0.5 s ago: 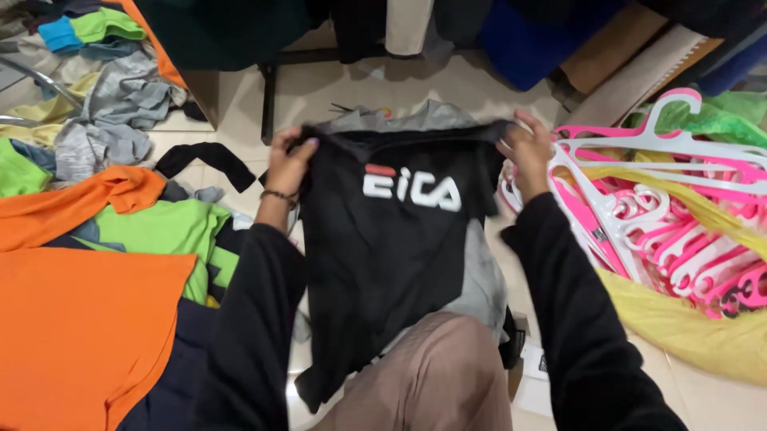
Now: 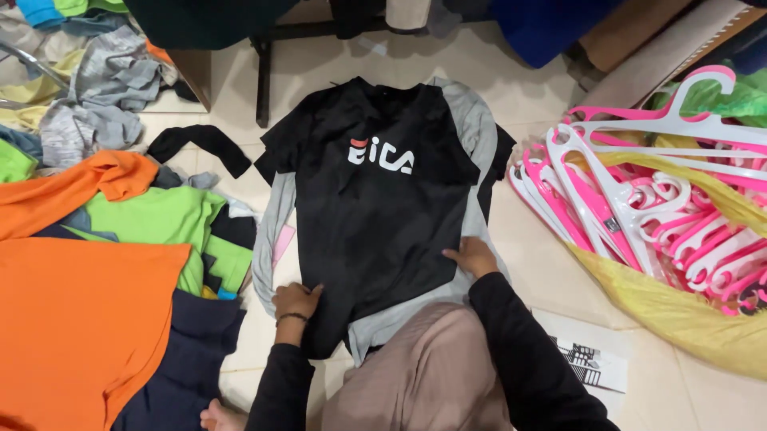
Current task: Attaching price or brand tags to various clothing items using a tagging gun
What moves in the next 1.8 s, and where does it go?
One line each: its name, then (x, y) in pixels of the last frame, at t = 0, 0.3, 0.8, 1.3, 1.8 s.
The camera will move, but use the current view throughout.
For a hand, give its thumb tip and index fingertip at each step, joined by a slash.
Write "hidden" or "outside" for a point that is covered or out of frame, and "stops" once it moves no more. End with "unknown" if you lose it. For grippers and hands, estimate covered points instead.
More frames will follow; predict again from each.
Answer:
black T-shirt with white logo: (378, 210) (375, 219) (385, 229) stops
left hand: (323, 286)/(307, 294) (294, 273)/(300, 271) (328, 304)/(322, 301) (334, 320)/(317, 312) (335, 322)/(305, 291)
right hand: (440, 250)/(460, 248) (472, 226)/(470, 226) (490, 263)/(510, 270) (445, 203)/(442, 185) (459, 205)/(486, 189)

